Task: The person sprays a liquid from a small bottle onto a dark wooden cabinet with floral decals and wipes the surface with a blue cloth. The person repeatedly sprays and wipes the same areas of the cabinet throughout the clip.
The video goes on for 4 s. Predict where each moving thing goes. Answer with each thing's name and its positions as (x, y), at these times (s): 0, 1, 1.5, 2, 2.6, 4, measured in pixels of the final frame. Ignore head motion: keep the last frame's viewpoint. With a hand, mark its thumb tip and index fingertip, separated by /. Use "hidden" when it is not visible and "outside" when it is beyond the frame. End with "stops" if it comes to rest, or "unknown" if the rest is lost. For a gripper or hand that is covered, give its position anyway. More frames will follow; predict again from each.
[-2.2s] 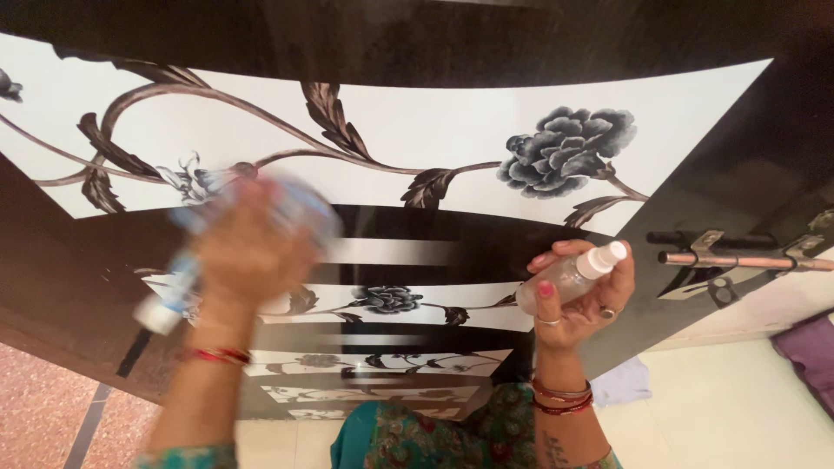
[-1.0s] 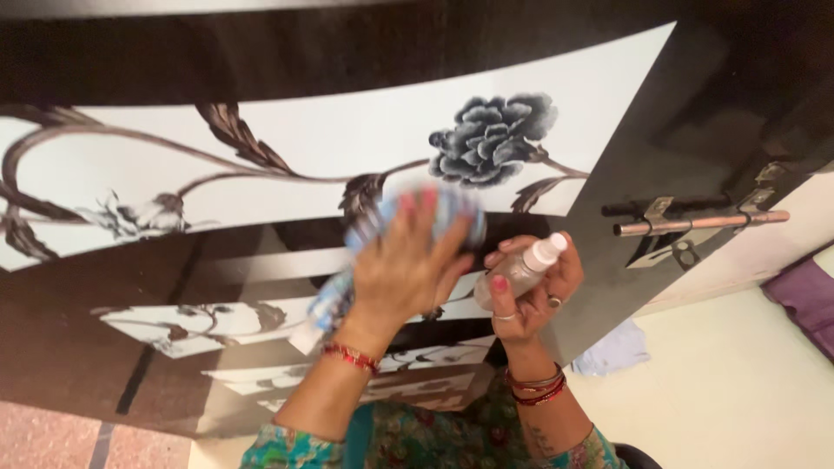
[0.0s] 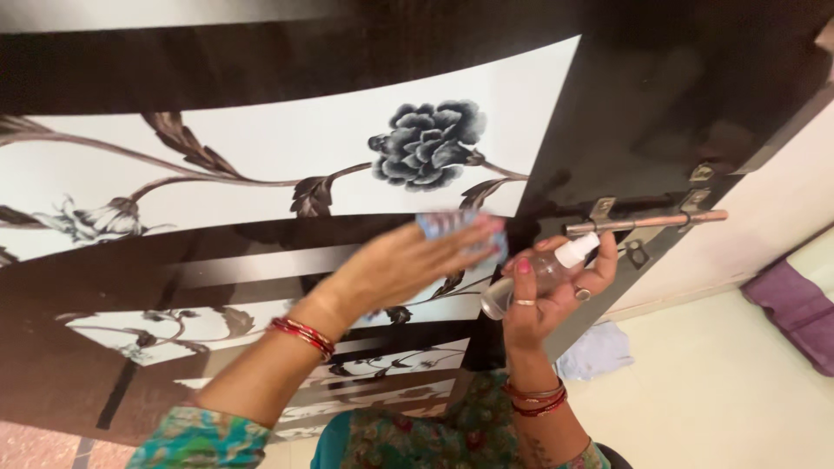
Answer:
blue checked cloth: (456, 237) (461, 132) (233, 201) (31, 262) (409, 143) (83, 333)
small clear spray bottle: (534, 278) (558, 302) (565, 223) (562, 226) (572, 212) (558, 223)
left hand: (452, 260)/(510, 241) (531, 88)/(578, 5) unknown
right hand: (526, 260)/(604, 235) (558, 288)/(631, 275) (554, 201)/(668, 184) (564, 203)/(679, 188) (578, 202)/(586, 174) (539, 211)/(638, 195)

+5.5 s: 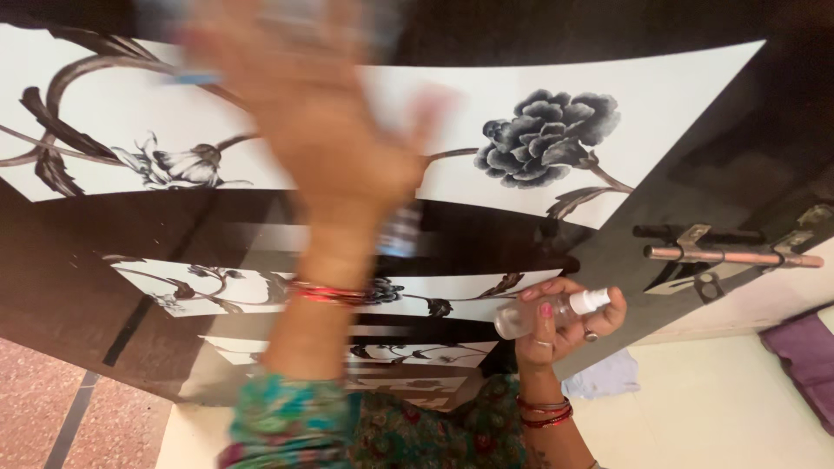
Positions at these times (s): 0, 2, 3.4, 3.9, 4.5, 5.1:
blue checked cloth: (306, 52) hidden (558, 124) (360, 285) (189, 151) (621, 122)
small clear spray bottle: (550, 313) (367, 285) (332, 316) (280, 345) (266, 350) (351, 320)
left hand: (424, 121)/(341, 32) (371, 282)/(359, 245) (359, 289)/(293, 246) (311, 307)/(214, 275) (277, 313)/(198, 282) (371, 288)/(326, 245)

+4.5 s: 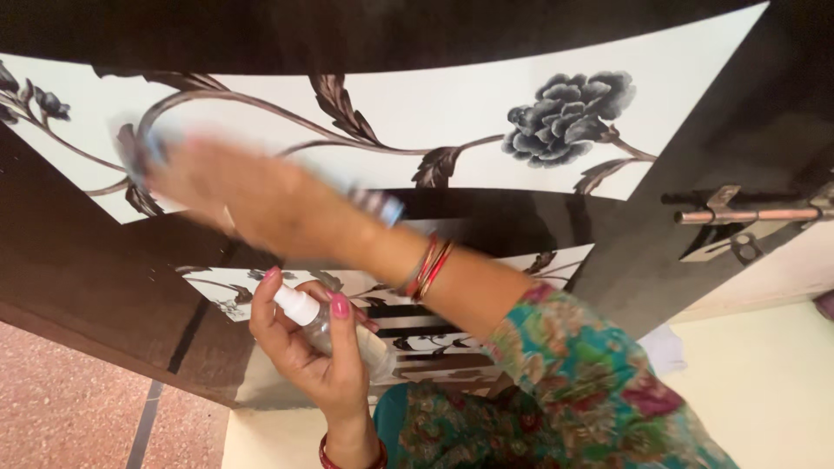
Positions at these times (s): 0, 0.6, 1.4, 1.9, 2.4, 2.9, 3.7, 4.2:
blue checked cloth: (248, 159) (650, 96) (709, 134) (602, 252) (560, 87) (357, 261) (434, 283) (567, 70)
small clear spray bottle: (334, 330) (405, 301) (413, 263) (405, 268) (356, 289) (292, 321) (324, 318) (385, 275)
left hand: (340, 297)/(271, 272) (420, 271)/(378, 234) (439, 244)/(395, 215) (432, 250)/(397, 217) (370, 262)/(313, 228) (287, 283)/(237, 269) (343, 281)/(268, 270) (400, 247)/(349, 224)
right hand: (234, 211)/(177, 194) (540, 58)/outside (628, 143)/(732, 106) (551, 254)/(615, 234) outside/(422, 1) (291, 285)/(235, 266) (368, 294)/(327, 278) (512, 141)/(520, 114)

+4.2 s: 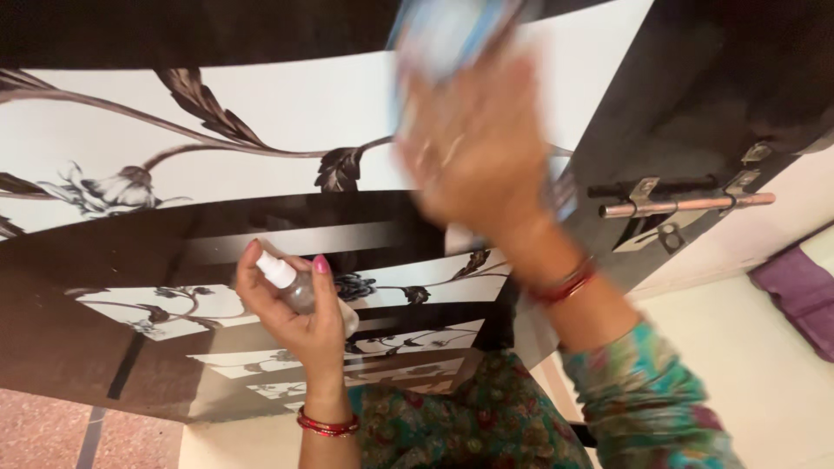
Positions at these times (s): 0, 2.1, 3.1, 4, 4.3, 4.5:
blue checked cloth: (463, 65) (236, 233) (602, 71) (290, 158) (202, 55) (508, 135)
small clear spray bottle: (306, 293) (212, 349) (334, 294) (311, 306) (285, 306) (282, 301)
left hand: (322, 261)/(260, 243) (228, 316)/(144, 314) (354, 262)/(292, 242) (333, 276)/(269, 253) (306, 278)/(241, 257) (300, 270)/(238, 251)
right hand: (418, 142)/(422, 114) (179, 268)/(129, 253) (526, 110)/(609, 54) (276, 212)/(261, 156) (229, 151)/(162, 87) outside

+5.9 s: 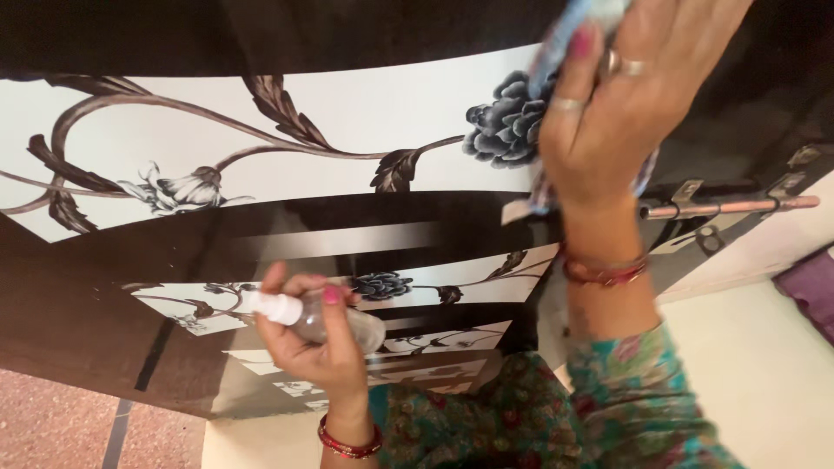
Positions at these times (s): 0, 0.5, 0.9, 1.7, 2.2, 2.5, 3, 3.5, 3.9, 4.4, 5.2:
blue checked cloth: (567, 85) (404, 253) (409, 256) (253, 110) (316, 229) (210, 145) (253, 303) (421, 98) (360, 312) (445, 114) (125, 174)
small clear spray bottle: (317, 319) (411, 320) (447, 309) (544, 277) (581, 266) (571, 269) (566, 272) (565, 271) (572, 273) stops
left hand: (330, 291)/(282, 272) (412, 305)/(376, 246) (431, 306)/(428, 262) (245, 96)/(160, 33) (353, 234)/(367, 196) (199, 91)/(98, 16) (272, 287)/(305, 275) (468, 175)/(460, 90) (358, 315)/(412, 313) (453, 41)/(390, 10) (147, 147)/(83, 89)
right hand: (570, 50)/(602, 8) (411, 285)/(415, 265) (439, 325)/(439, 277) (513, 270)/(564, 226) (553, 251)/(638, 232) (550, 252)/(638, 243) (548, 255)/(632, 244) (554, 260)/(632, 247) (567, 268)/(631, 242) (571, 274)/(634, 249) (571, 268)/(637, 249)

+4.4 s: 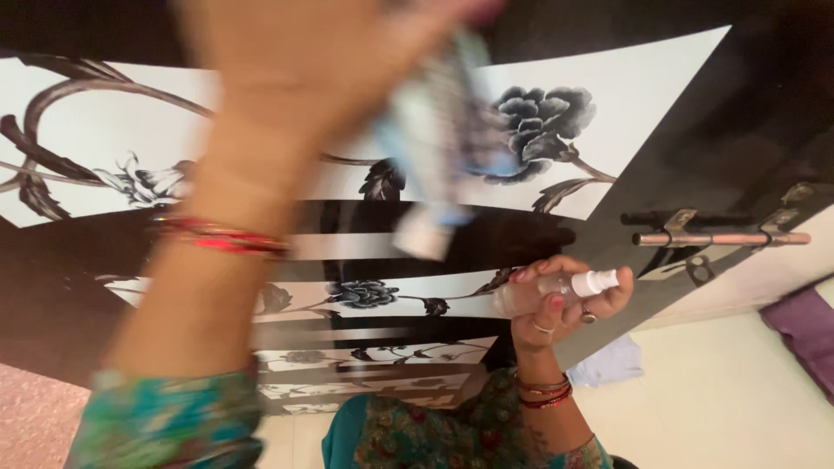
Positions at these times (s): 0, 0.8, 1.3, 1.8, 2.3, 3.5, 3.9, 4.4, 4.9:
blue checked cloth: (437, 124) (97, 166) (331, 342) (595, 104) (526, 255) (528, 143) (369, 115) (185, 337) (349, 113)
small clear spray bottle: (554, 292) (558, 292) (560, 292) (595, 304) (659, 326) (675, 209) (671, 228) (629, 241) (570, 294)
left hand: (448, 49)/(384, 13) (122, 140)/(55, 74) (352, 319)/(296, 315) (640, 124)/(634, 21) (538, 279)/(607, 254) (665, 62)/outside (348, 12)/outside (241, 312)/(197, 330) (458, 161)/(374, 93)
right hand: (557, 291)/(622, 269) (558, 285)/(625, 269) (550, 288)/(621, 268) (590, 291)/(652, 265) (650, 304)/(726, 299) (693, 178)/(812, 176) (703, 211)/(682, 196) (648, 230)/(730, 221) (564, 278)/(634, 263)

